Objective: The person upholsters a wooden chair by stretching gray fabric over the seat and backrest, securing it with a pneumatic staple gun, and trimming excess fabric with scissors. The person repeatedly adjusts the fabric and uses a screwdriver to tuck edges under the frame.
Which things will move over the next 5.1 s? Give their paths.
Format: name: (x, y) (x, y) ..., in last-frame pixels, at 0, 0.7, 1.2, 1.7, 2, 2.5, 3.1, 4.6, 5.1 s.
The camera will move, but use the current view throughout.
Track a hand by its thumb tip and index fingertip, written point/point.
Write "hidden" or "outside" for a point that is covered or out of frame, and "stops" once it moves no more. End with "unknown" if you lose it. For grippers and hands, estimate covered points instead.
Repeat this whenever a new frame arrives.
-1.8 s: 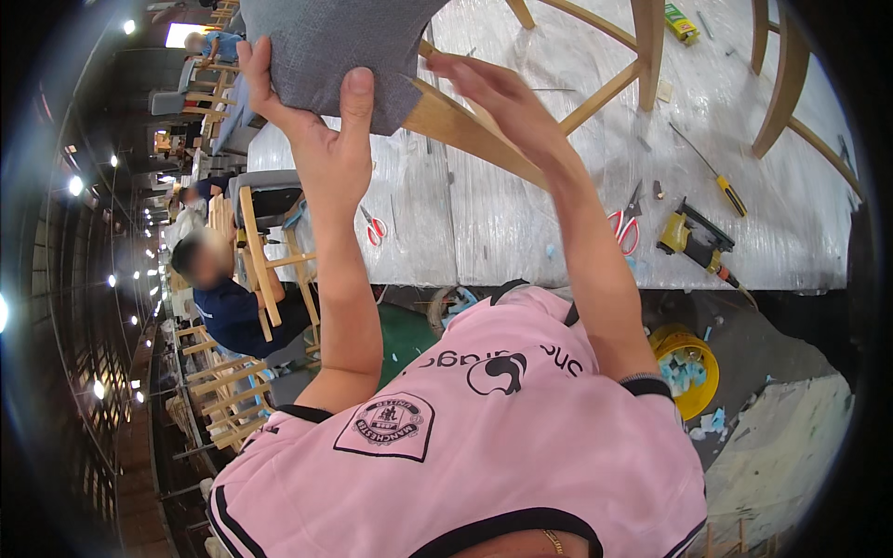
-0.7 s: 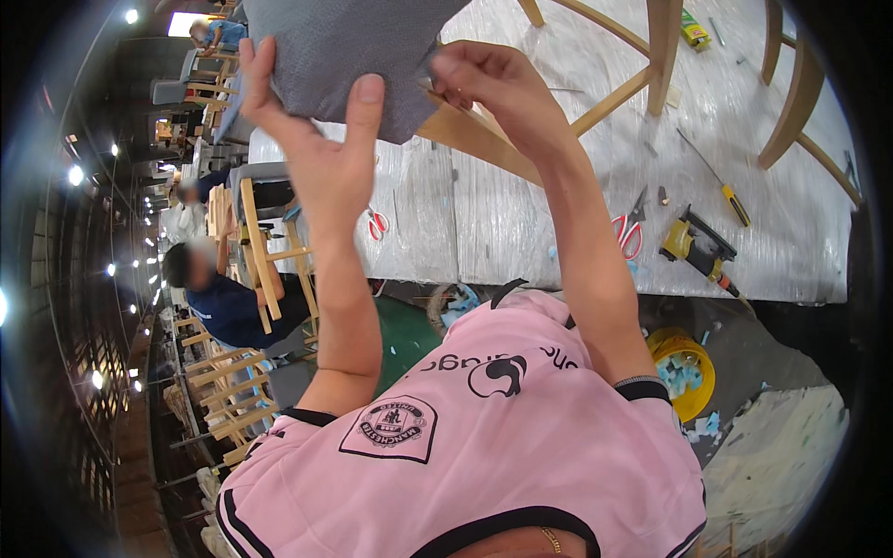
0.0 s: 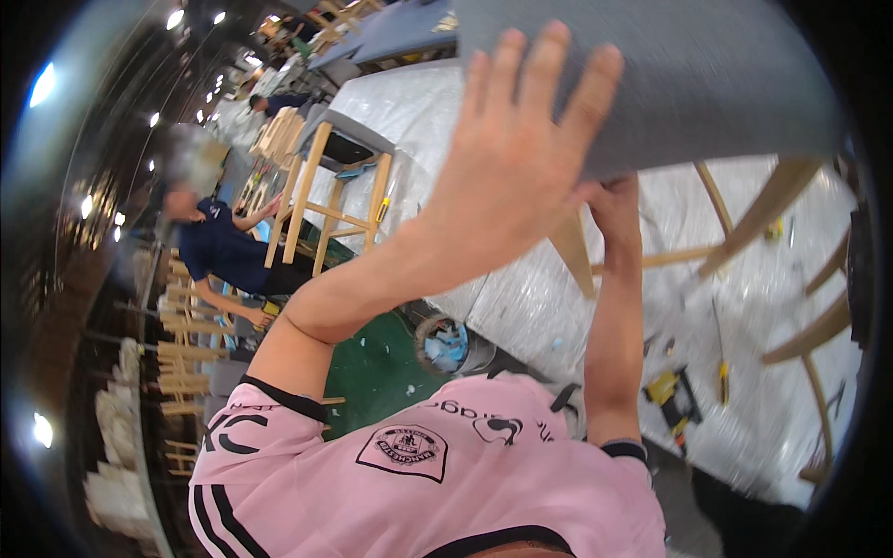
wooden chair with gray upholstery: (670, 119) (625, 62) (639, 46) (585, 28) (607, 34) (666, 84) (639, 107) (646, 154) (653, 155)
yellow and black pneumatic staple gun: (671, 399) (671, 399) (671, 399) (671, 399) (673, 394) (687, 398) (639, 312) (641, 296) (632, 297)
left hand: (587, 182)/(615, 61) (519, 172)/(458, 85) (591, 202)/(565, 159) (587, 211)/(555, 174) (587, 200)/(576, 160) (610, 152)/(605, 111) (577, 146)/(568, 104) (592, 157)/(678, 71) (571, 168)/(691, 120)
right hand: (562, 181)/(576, 146) (564, 136)/(571, 115) (642, 172)/(649, 163) (701, 272)/(705, 271) (681, 367)/(676, 369) (696, 396)/(687, 391) (608, 267)/(636, 219) (603, 263)/(624, 203) (590, 267)/(606, 228)

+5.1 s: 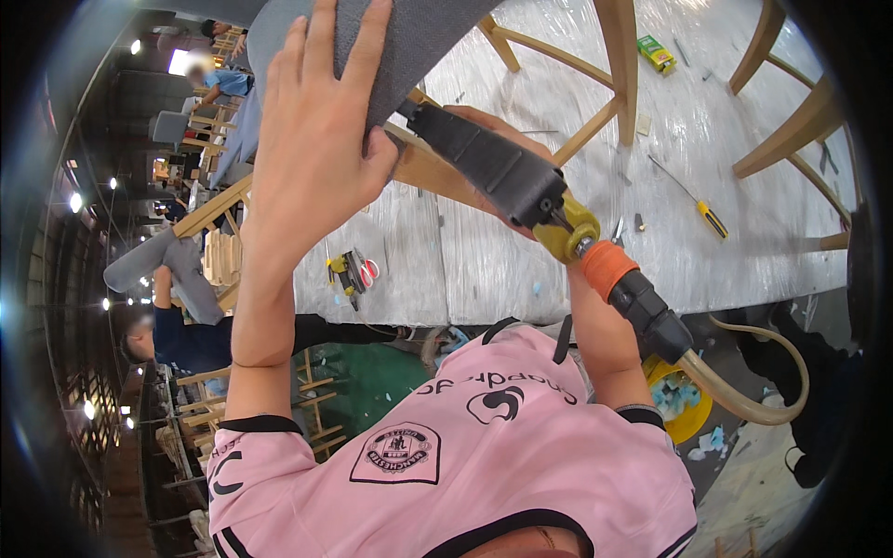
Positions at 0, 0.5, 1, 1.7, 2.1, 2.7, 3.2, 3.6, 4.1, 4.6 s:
wooden chair with gray upholstery: (412, 49) (413, 21) outside (365, 70) (360, 90) (363, 85) (371, 78) (385, 79) (461, 11) (429, 22)
yellow and black pneumatic staple gun: (500, 174) (618, 190) (681, 265) stops
red and white scissors: (614, 234) (614, 234) (614, 234) (619, 252) (487, 304) (438, 236) (475, 219) (590, 265) (592, 261) (593, 258)
left hand: (368, 114)/outside (272, 94)/(297, 48) (281, 169)/(312, 104) (379, 190)/(346, 155) (423, 146)/(457, 115) (440, 150)/(466, 126) (450, 159)/(473, 137) (469, 137)/(468, 120) (302, 94)/(311, 78) (278, 94)/(286, 75)
right hand: (468, 186)/(452, 143) (576, 208)/(585, 180) (650, 268)/(653, 281) (615, 251)/(632, 252) (477, 297)/(514, 256) (426, 229)/(477, 185) (463, 210)/(498, 200) (579, 253)/(600, 251) (538, 201)/(580, 173) (535, 185)/(570, 158)

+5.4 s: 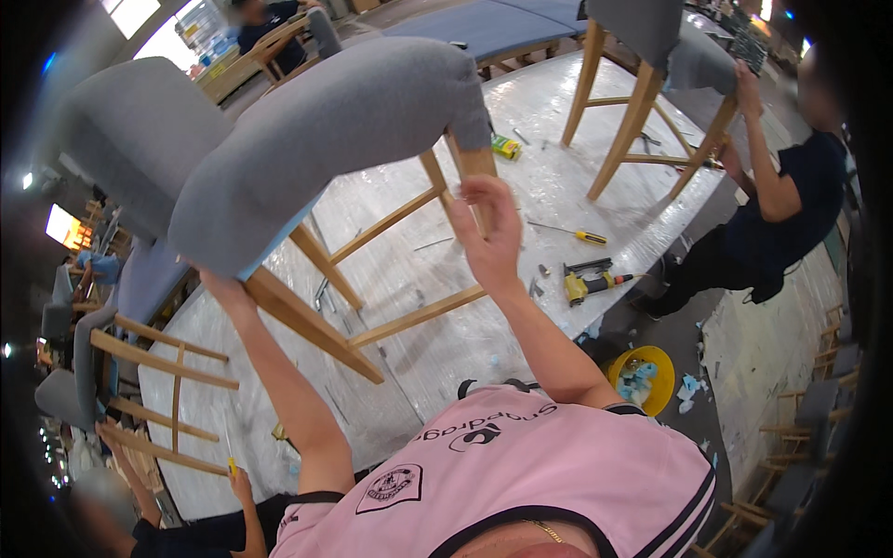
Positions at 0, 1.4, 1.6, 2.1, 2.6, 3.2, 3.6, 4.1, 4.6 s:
wooden chair with gray upholstery: (307, 167) (319, 139) (321, 132) (307, 134) (307, 146) (288, 172) (286, 171) (332, 145) (416, 110)
yellow and black pneumatic staple gun: (589, 282) (589, 282) (591, 288) (582, 255) (583, 183) (458, 190) (460, 192) (591, 256) (589, 280)
left hand: (189, 252)/(207, 233) (395, 95)/(424, 25) (400, 94)/(407, 22) (405, 53)/outside (411, 92)/(396, 24) (402, 95)/(427, 32) (392, 95)/(449, 40) (417, 100)/(421, 26) (390, 97)/(409, 25)
right hand: (448, 198)/(469, 163) (559, 271)/(554, 270) (583, 291)/(581, 300) (588, 256)/(575, 252) (538, 192)/(568, 173) (436, 199)/(430, 174) (436, 197)/(440, 173) (563, 263)/(573, 248) (579, 297)/(579, 303)

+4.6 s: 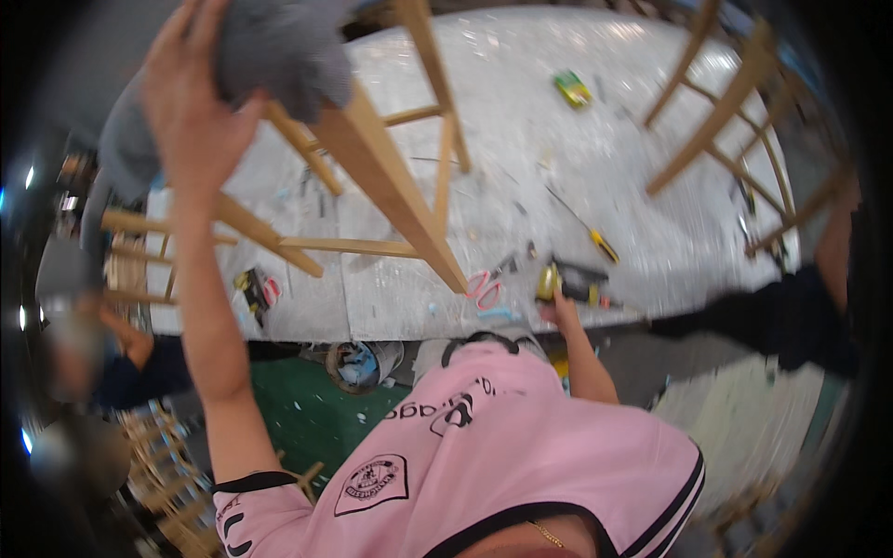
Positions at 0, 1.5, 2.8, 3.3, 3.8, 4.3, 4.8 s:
wooden chair with gray upholstery: (265, 91) (237, 121) (238, 133) (261, 116) (278, 103) (268, 103) (259, 111)
red and white scissors: (487, 285) (395, 180) (474, 163) (495, 13) outside outside (419, 24)
small gray fabric scrap: hidden hidden (368, 100) (549, 249) stops
left hand: (254, 62)/outside (345, 96)/(383, 84) (385, 135)/(382, 133) (407, 129)/(372, 133) (382, 104)/(367, 120) (391, 116)/(374, 130) (408, 116)/(379, 120)
right hand: (556, 290)/(554, 295) (496, 152)/(506, 83) (568, 135)/(531, 79) (519, 81)/(454, 28) (481, 46)/(402, 48) (467, 52)/(393, 58) (453, 75)/(389, 70)

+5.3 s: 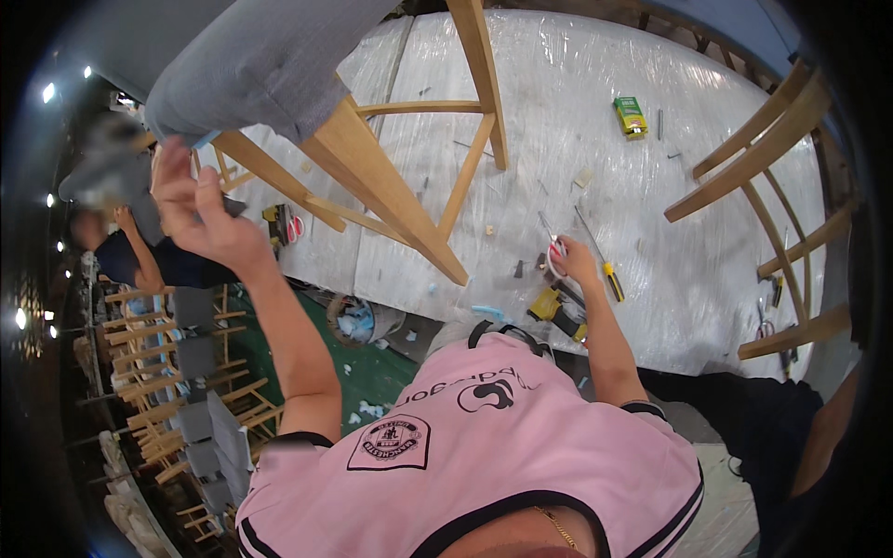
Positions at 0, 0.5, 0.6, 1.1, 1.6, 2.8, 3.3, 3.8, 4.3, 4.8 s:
wooden chair with gray upholstery: (293, 77) (289, 67) (291, 74) (292, 77) (287, 75) (284, 74) (289, 69) (282, 76) (281, 79) (274, 75)
yellow-handled screwdriver: (603, 258) (613, 258) (616, 235) (466, 194) (448, 208) (441, 194) (439, 182) (399, 197) (430, 208) (368, 198)
left hand: (192, 173)/(174, 139) (278, 27)/(270, 13) (286, 22)/outside (305, 69)/outside (300, 99)/outside (293, 28)/outside (277, 25)/outside (288, 23)/outside (282, 16)/outside (285, 14)/outside
right hand: (551, 256)/(561, 237) (607, 264)/(618, 257) (607, 253)/(613, 246) (489, 252)/(499, 208) (490, 252)/(484, 222) (481, 235)/(468, 210) (475, 227)/(463, 202) (428, 257)/(428, 227) (480, 260)/(475, 231) (406, 246)/(398, 219)

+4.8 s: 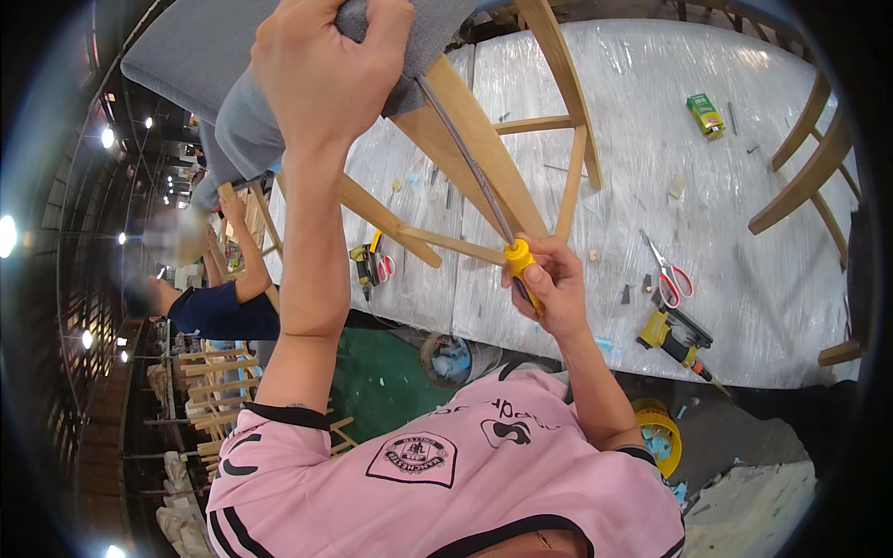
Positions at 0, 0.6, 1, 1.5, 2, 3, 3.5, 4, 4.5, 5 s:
wooden chair with gray upholstery: (363, 84) (316, 80) (334, 55) (333, 60) (324, 73) (329, 56) (329, 47) (335, 42) (326, 68) (334, 59)
yellow-handled screwdriver: (495, 212) (575, 208) (551, 172) (566, 159) (564, 173) (577, 179) (590, 174) (584, 131) (591, 167) (589, 164)
left hand: outside (389, 9)/outside outside outside outside outside outside outside outside outside
right hand: (531, 271)/(518, 242) (563, 309)/(597, 269) (534, 273)/(570, 238) (540, 248)/(572, 219) (545, 262)/(581, 228) (556, 271)/(597, 234) (578, 281)/(615, 243) (569, 199)/(600, 174) (583, 256)/(617, 220) (581, 253)/(619, 214)

